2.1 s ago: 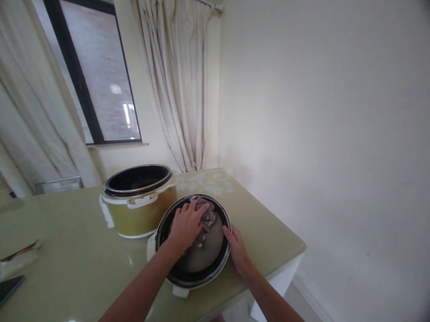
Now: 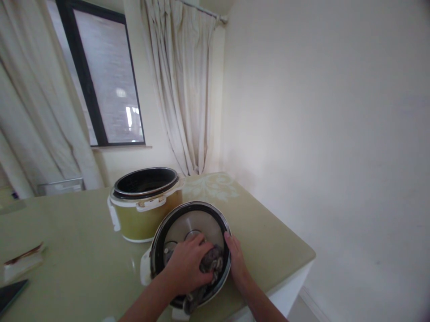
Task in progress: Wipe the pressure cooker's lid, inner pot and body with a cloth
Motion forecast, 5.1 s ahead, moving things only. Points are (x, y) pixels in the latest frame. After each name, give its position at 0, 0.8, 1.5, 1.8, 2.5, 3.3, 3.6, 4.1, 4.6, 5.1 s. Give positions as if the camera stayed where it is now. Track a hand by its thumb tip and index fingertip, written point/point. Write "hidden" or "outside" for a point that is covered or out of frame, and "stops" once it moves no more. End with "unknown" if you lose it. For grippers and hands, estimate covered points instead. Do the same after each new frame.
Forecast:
grey patterned cloth: (203, 267) (187, 228) (194, 273) (209, 253) (179, 238) (206, 258) (202, 228) (179, 241) (190, 274) (208, 244)
left hand: (207, 272)/(212, 251) (186, 219)/(191, 207) (192, 273)/(198, 250) (213, 249)/(218, 233) (175, 224)/(177, 214) (208, 251)/(211, 235) (205, 218)/(205, 209) (175, 225)/(177, 216) (185, 274)/(192, 252) (213, 236)/(213, 226)

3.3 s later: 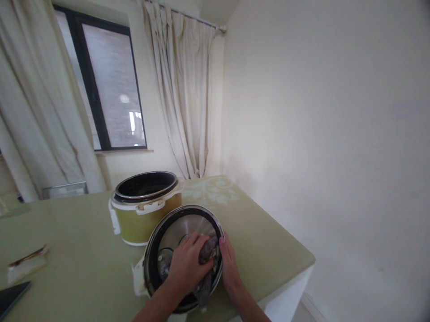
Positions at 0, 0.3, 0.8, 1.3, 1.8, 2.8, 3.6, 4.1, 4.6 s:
grey patterned cloth: (204, 262) (200, 232) (177, 244) (188, 278) (206, 248) (194, 277) (193, 229) (183, 263) (205, 259)
left hand: (206, 255)/(209, 239) (203, 222)/(203, 212) (174, 229)/(176, 219) (183, 278)/(190, 256) (211, 239)/(212, 229) (195, 278)/(199, 262) (197, 216)/(195, 213) (183, 255)/(185, 243) (216, 252)/(215, 240)

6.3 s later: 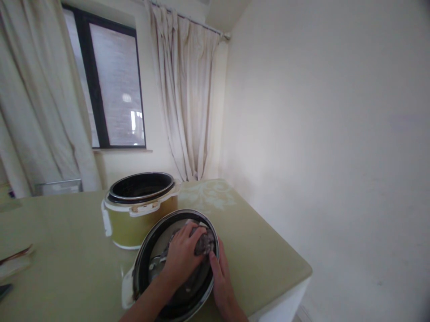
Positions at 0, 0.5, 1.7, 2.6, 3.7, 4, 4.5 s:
round pressure cooker lid: (176, 267) (177, 264) (178, 267) (177, 268) (183, 259) (180, 262) (179, 273)
grey patterned cloth: (197, 248) (181, 236) (201, 261) (170, 260) (180, 237) (175, 250) (199, 284)
left hand: (198, 250)/(205, 234) (180, 232)/(184, 218) (202, 271)/(210, 248) (163, 256)/(170, 234) (183, 234)/(186, 218) (174, 248)/(173, 229) (207, 282)/(201, 262)
right hand: (213, 253)/(214, 237) (212, 252)/(215, 237) (222, 251)/(218, 235) (215, 249)/(215, 233) (217, 249)/(218, 232) (216, 249)/(217, 232) (222, 252)/(217, 234)

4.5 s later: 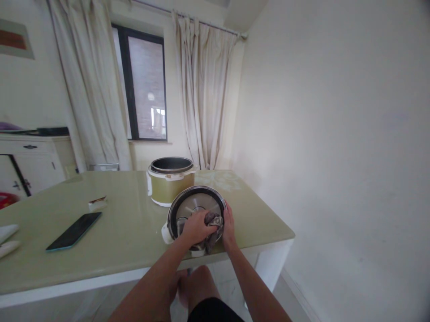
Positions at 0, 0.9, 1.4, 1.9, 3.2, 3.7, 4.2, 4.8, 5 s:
grey patterned cloth: (209, 226) (202, 208) (189, 216) (205, 228) (205, 228) (201, 208) (189, 220) (202, 220) (202, 210)
left hand: (214, 225)/(211, 215) (211, 204)/(211, 194) (193, 210)/(190, 201) (216, 231)/(215, 218) (216, 232)/(215, 220) (209, 204)/(210, 194) (191, 218)/(189, 205) (218, 216)/(217, 207) (212, 206)/(214, 197)

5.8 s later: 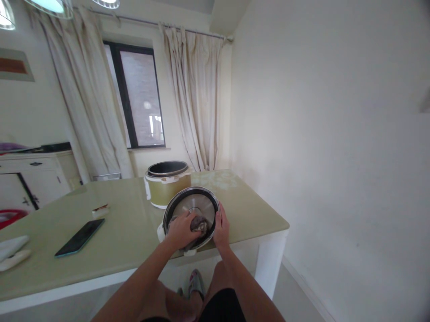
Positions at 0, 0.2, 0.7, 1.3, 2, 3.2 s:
grey patterned cloth: (195, 224) (201, 222) (187, 207) (191, 228) (195, 209) (185, 224)
left hand: (198, 231)/(197, 217) (209, 223)/(206, 214) (190, 202)/(191, 195) (191, 232)/(195, 218) (204, 202)/(203, 193) (189, 234)/(191, 211)
right hand: (218, 212)/(218, 202) (218, 212)/(218, 202) (217, 213)/(218, 204) (217, 211)/(216, 203) (215, 215)/(219, 205) (172, 231)/(176, 204)

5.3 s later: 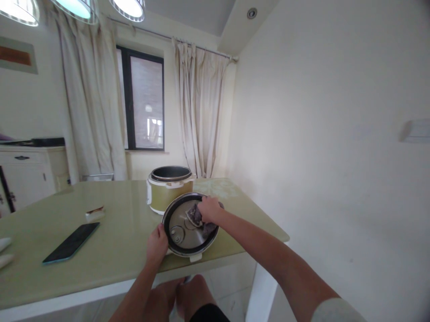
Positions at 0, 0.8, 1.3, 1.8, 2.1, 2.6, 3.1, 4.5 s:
grey patterned cloth: (200, 216) (170, 231) (180, 222) (177, 224) (186, 215) (204, 213) (186, 200) (163, 196)
right hand: (202, 220)/(200, 211) (161, 227)/(164, 215) (168, 231)/(173, 210) (165, 224)/(165, 217) (167, 215)/(167, 215) (195, 211)/(194, 203) (180, 188)/(179, 178) (180, 205)/(175, 190)

